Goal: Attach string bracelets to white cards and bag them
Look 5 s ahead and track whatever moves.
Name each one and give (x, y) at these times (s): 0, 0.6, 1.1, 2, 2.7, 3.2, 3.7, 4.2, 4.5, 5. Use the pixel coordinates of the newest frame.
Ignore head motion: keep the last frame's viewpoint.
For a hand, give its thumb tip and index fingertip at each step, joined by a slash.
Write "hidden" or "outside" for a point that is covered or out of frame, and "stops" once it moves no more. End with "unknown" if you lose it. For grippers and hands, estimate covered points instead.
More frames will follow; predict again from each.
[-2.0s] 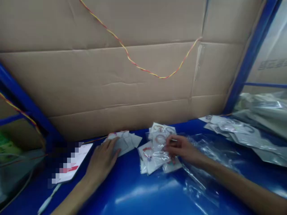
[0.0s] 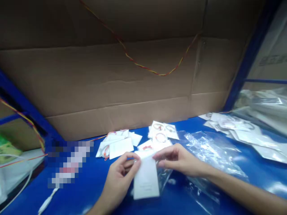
white card: (146, 176) (150, 173) (153, 174) (157, 170) (168, 157) (169, 163) (168, 160) (168, 159) (167, 159) (161, 154)
clear plastic bag: (158, 175) (156, 172) (151, 171) (151, 172) (146, 184) (146, 187) (147, 189) (147, 194) (150, 195) (144, 194)
left hand: (143, 162)/(139, 162) (140, 159)/(136, 159) (145, 165)/(141, 154) (141, 161)/(144, 155) (139, 162)/(144, 165) (146, 166)/(144, 168) (144, 168)/(146, 168) (147, 167)/(147, 167) (148, 168)/(148, 171) (147, 168)/(146, 168)
right hand: (159, 169)/(152, 161) (158, 164)/(155, 158) (159, 163)/(158, 151) (159, 160)/(159, 157) (162, 148)/(159, 149) (160, 159)/(159, 154) (160, 156)/(158, 154) (161, 150)/(158, 152) (162, 149)/(157, 147) (163, 147)/(158, 139)

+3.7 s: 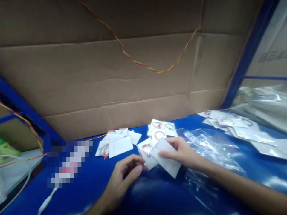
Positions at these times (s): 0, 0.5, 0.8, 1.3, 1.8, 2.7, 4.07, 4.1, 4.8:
white card: (166, 158) (167, 157) (166, 156) (160, 151) (163, 147) (160, 140) (155, 158) (155, 158) (146, 176)
clear plastic bag: (146, 186) (146, 191) (150, 192) (143, 191) (143, 191) (137, 195) stops
right hand: (159, 154)/(157, 152) (160, 148)/(157, 149) (161, 147)/(156, 145) (161, 145)/(157, 137) (163, 137)/(158, 135) (162, 144)/(160, 139) (161, 144)/(158, 140) (161, 144)/(158, 141) (158, 165)/(148, 153)

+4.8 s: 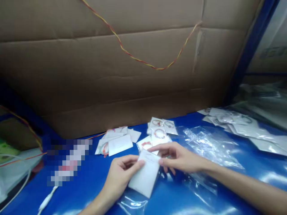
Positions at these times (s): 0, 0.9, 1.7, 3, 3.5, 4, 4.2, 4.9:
white card: (145, 173) (144, 171) (139, 185) (147, 169) (156, 168) (153, 170) (154, 173) (160, 170)
clear plastic bag: (137, 191) (138, 190) (139, 185) (147, 167) (156, 166) (153, 168) (154, 171) (159, 168)
left hand: (145, 162)/(146, 161) (143, 158)/(142, 159) (142, 157)/(140, 157) (143, 147)/(142, 150) (145, 152)/(145, 150) (144, 151)/(144, 149) (144, 151)/(144, 151) (114, 140)/(116, 136)
right hand: (158, 163)/(148, 150) (157, 163)/(149, 149) (157, 177)/(146, 160) (149, 150)/(147, 146) (154, 147)/(156, 153) (152, 150)/(148, 142) (152, 154)/(150, 150) (155, 149)/(158, 150)

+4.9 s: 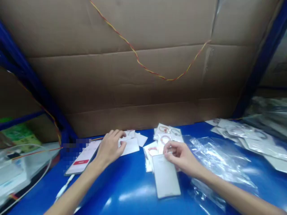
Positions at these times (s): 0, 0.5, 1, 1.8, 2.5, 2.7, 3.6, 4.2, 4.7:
white card: (165, 176) (164, 176) (158, 182) (157, 182) (157, 181) (158, 182) (155, 186) (157, 185) (158, 187)
clear plastic bag: (165, 174) (164, 174) (158, 181) (157, 180) (157, 179) (158, 180) (155, 183) (157, 183) (158, 184)
red string bracelet: (114, 145) (114, 142) (133, 140) (155, 151) (160, 147) (160, 146) (158, 153) (158, 156) (158, 158)
left hand: (123, 142)/(125, 138) (116, 143)/(117, 142) (132, 137)/(126, 136) (152, 160)/(154, 156) (155, 162)/(155, 160) (155, 162)/(155, 160) (154, 162)/(151, 160) (155, 162)/(152, 154) (154, 161)/(154, 155)
right hand: (162, 155)/(165, 156) (161, 153)/(163, 155) (160, 155)/(160, 156) (158, 158)/(156, 155) (164, 145)/(159, 144) (165, 146)/(159, 143) (158, 165)/(156, 160) (158, 161)/(154, 149) (158, 162)/(154, 149)

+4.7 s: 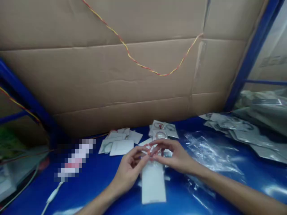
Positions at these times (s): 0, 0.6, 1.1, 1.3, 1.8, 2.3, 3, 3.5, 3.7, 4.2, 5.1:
white card: (153, 182) (151, 184) (150, 184) (149, 185) (151, 182) (151, 184) (149, 193) (153, 180) (152, 180) (150, 174) (151, 169)
clear plastic bag: (153, 180) (151, 181) (150, 181) (149, 182) (151, 179) (151, 181) (149, 190) (153, 177) (152, 175) (150, 171) (151, 168)
red string bracelet: (152, 154) (153, 160) (152, 160) (152, 163) (150, 169) (150, 169) (150, 175) (150, 169) (150, 168) (149, 165) (150, 161)
left hand: (149, 157)/(149, 152) (149, 156)/(148, 158) (149, 155)/(145, 156) (149, 155)/(145, 157) (148, 155)/(143, 155) (146, 155)/(141, 155) (148, 157)/(143, 157) (147, 153)/(140, 152) (147, 153)/(141, 147) (145, 152)/(144, 149) (146, 150)/(144, 155)
right hand: (153, 158)/(149, 145) (153, 156)/(149, 154) (153, 157)/(148, 143) (152, 159)/(149, 156) (153, 160)/(152, 154) (152, 163)/(151, 157) (153, 164)/(150, 164) (154, 156)/(156, 151) (155, 152)/(155, 144) (154, 154)/(150, 147) (154, 149)/(153, 151)

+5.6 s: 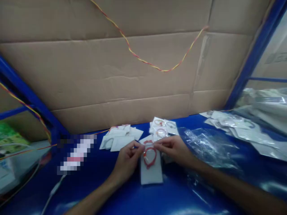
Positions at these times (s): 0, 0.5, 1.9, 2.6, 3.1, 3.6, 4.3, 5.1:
white card: (151, 167) (151, 169) (156, 130) stops
clear plastic bag: (151, 166) (151, 168) (156, 130) stops
red string bracelet: (149, 157) (149, 157) (153, 126) stops
white card: (122, 143) (122, 143) (122, 143) (122, 143) (122, 143) (126, 142) (126, 142) (134, 137)
clear plastic bag: hidden hidden hidden (187, 138) (187, 130) (177, 116) (167, 134) (171, 141)
left hand: (146, 145)/(143, 152) (147, 147)/(142, 152) (138, 140)/(138, 137) (146, 151)/(147, 149) (146, 151)/(147, 148) (127, 148)/(132, 136) (127, 148)/(130, 135) (128, 143)/(134, 146)
right hand: (154, 146)/(151, 147) (154, 145)/(150, 147) (163, 133)/(159, 131) (188, 135)/(191, 132) (188, 119)/(191, 120) (189, 112)/(195, 115) (171, 129)/(177, 129) (168, 132)/(170, 130)

